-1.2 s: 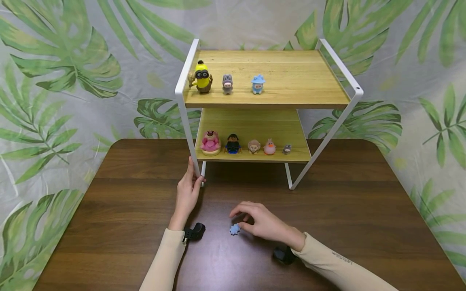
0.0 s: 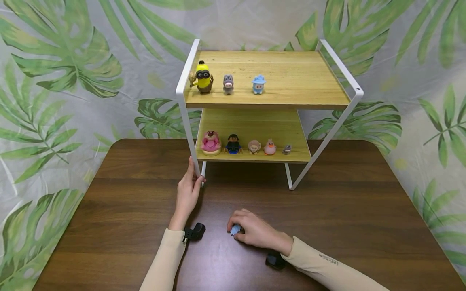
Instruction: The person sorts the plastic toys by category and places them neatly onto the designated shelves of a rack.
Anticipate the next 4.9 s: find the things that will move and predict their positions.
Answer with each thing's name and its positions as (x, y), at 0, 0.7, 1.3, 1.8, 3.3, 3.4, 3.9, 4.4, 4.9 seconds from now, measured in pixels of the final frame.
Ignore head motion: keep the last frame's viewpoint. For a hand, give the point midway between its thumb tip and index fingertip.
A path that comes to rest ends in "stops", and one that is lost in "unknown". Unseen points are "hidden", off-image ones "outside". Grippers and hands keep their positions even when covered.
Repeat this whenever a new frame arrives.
small light blue hatted figurine: (236, 230) (237, 223) (242, 219) (246, 213) (264, 181) (266, 178) (273, 166) (281, 149) (286, 138)
right hand: (234, 232) (237, 223) (242, 218) (245, 214) (264, 180) (266, 177) (274, 166) (283, 150) (288, 137)

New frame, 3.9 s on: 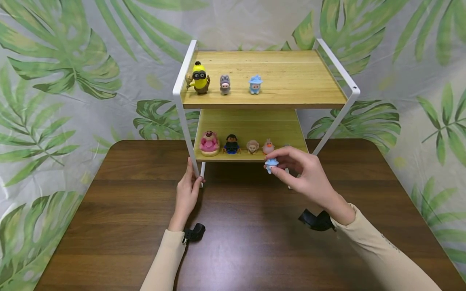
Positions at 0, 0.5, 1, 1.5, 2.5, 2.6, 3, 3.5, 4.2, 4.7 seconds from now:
small light blue hatted figurine: (271, 166) (279, 149) (283, 137) (289, 122) (293, 96) (293, 93) (292, 87) (288, 83) stops
right hand: (272, 165) (281, 150) (285, 137) (290, 121) (295, 94) (294, 91) (292, 85) (289, 81) (287, 83) (293, 82)

